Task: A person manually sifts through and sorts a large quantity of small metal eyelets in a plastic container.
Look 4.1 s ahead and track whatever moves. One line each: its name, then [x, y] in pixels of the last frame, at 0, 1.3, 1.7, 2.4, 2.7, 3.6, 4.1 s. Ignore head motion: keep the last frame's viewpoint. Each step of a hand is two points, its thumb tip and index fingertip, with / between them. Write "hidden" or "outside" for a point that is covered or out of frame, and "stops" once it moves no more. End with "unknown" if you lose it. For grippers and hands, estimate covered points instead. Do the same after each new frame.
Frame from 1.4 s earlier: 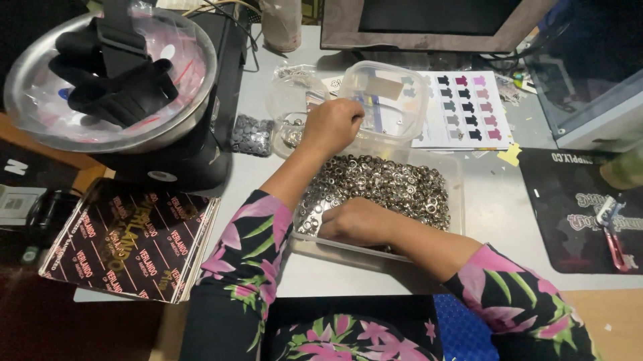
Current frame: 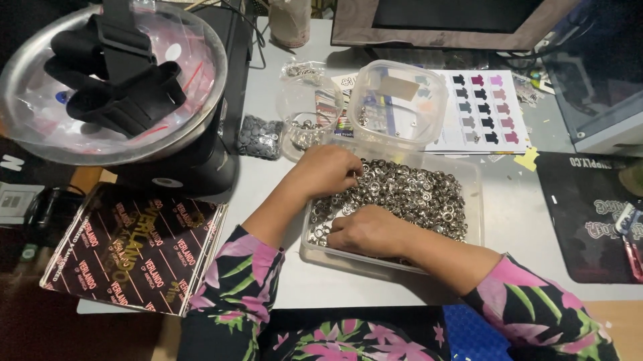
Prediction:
left hand: [354, 181]/[358, 177] [333, 201]/[331, 205] [337, 197]/[336, 201] [337, 202]/[334, 204] [345, 200]/[340, 196] [369, 113]/[368, 115] [370, 142]/[373, 141]
right hand: [333, 247]/[338, 246] [341, 247]/[350, 246] [342, 249]/[349, 247] [348, 247]/[353, 245] [345, 249]/[352, 244] [354, 245]/[359, 240] [369, 212]/[367, 215]

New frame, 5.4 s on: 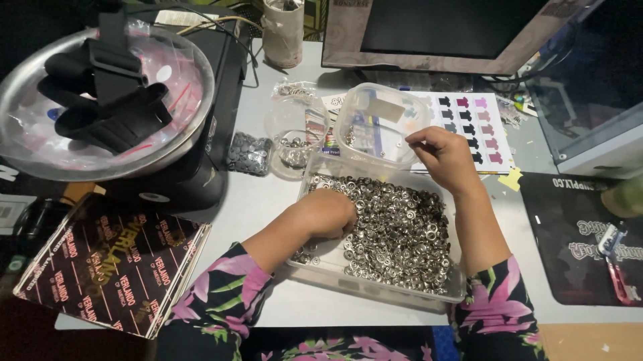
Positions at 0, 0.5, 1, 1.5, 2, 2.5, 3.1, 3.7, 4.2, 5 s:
left hand: [338, 233]/[344, 234] [366, 191]/[371, 187] [357, 143]/[357, 143] [344, 226]/[349, 226] [337, 235]/[342, 233] [341, 230]/[345, 228] [358, 129]/[357, 132] [361, 137]/[359, 137] [354, 224]/[358, 222] [363, 220]/[370, 221]
right hand: [416, 145]/[407, 140] [414, 146]/[406, 141] [413, 147]/[404, 141] [413, 147]/[404, 142] [413, 147]/[403, 141] [427, 166]/[422, 158] [405, 180]/[401, 173] [405, 182]/[401, 174] [403, 224]/[394, 218] [407, 220]/[398, 212]

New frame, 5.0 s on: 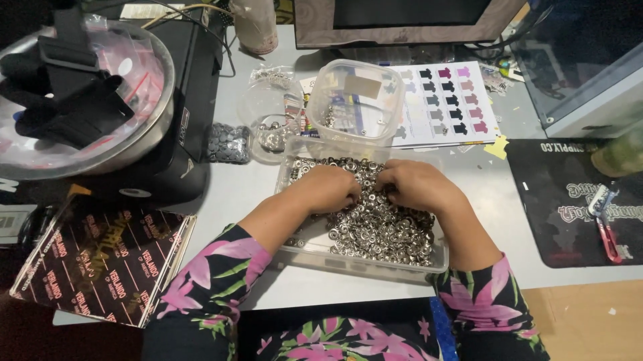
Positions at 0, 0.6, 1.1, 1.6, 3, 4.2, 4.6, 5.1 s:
left hand: [347, 201]/[354, 201] [335, 215]/[339, 210] [355, 241]/[358, 217] [341, 196]/[346, 192] [343, 209]/[350, 209] [369, 219]/[367, 223] [375, 229]/[368, 225] [370, 225]/[363, 224]
right hand: [392, 197]/[382, 190] [387, 197]/[383, 194] [383, 195]/[378, 192] [379, 199]/[375, 192] [389, 209]/[381, 208] [386, 200]/[386, 203] stops

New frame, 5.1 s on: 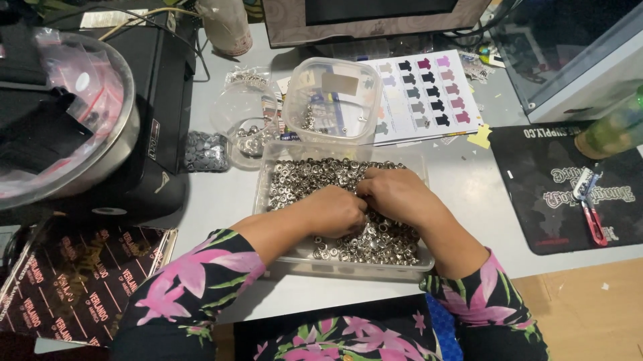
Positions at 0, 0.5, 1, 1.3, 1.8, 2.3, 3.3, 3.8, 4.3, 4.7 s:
left hand: [357, 226]/[349, 224] [357, 225]/[351, 225] [362, 192]/[359, 192] [351, 167]/[355, 171] [349, 173]/[360, 169] [352, 180]/[357, 176] [359, 173]/[361, 173] [363, 225]/[366, 224] [360, 227]/[359, 220] [365, 225]/[358, 219]
right hand: [367, 198]/[371, 201] [369, 200]/[371, 201] [369, 177]/[362, 171] [354, 181]/[355, 173] [358, 180]/[360, 176] [376, 175]/[379, 171] [386, 178]/[380, 172] [379, 175]/[375, 173] [373, 180]/[371, 176] [371, 183]/[368, 177]

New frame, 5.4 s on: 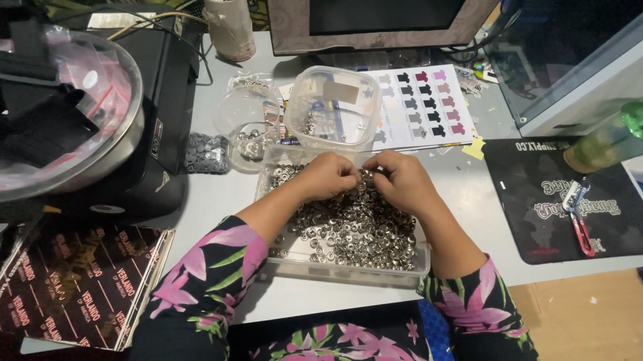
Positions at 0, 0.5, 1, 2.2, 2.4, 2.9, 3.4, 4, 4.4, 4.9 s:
left hand: [359, 184]/[358, 187] [357, 232]/[364, 228] [362, 226]/[364, 224] [356, 182]/[355, 181] [341, 235]/[348, 234] [330, 219]/[338, 223] [331, 219]/[337, 220] [321, 210]/[328, 214] [343, 221]/[350, 223] [339, 226]/[347, 226]
right hand: [376, 172]/[366, 166] [371, 174]/[365, 167] [369, 177]/[365, 169] [373, 218]/[364, 219] [371, 219]/[363, 218] [360, 228]/[357, 230] [373, 216]/[371, 217] [381, 208]/[379, 212] [380, 200]/[375, 203] [367, 224]/[368, 225]

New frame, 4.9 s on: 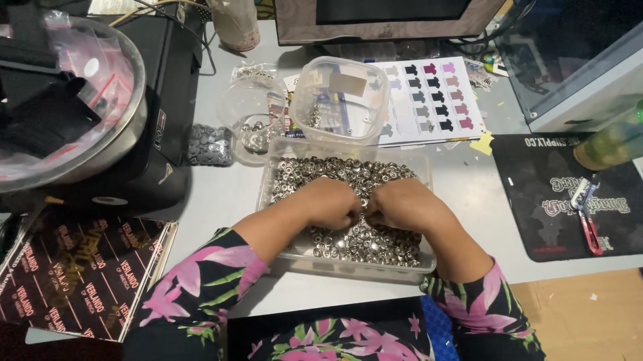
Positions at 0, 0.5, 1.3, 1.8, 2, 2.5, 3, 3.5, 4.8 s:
left hand: [344, 221]/[352, 222] [341, 211]/[351, 215] [358, 223]/[359, 223] [354, 229]/[354, 223] [356, 200]/[357, 193] [323, 122]/[319, 125] [319, 122]/[313, 129] [350, 182]/[350, 177] [342, 220]/[337, 212]
right hand: [372, 220]/[373, 220] [377, 218]/[374, 216] [377, 214]/[374, 215] [375, 213]/[372, 212] [378, 209]/[373, 207] [379, 189]/[371, 184] [380, 188]/[372, 184] [377, 188]/[370, 179] [384, 195]/[381, 198]

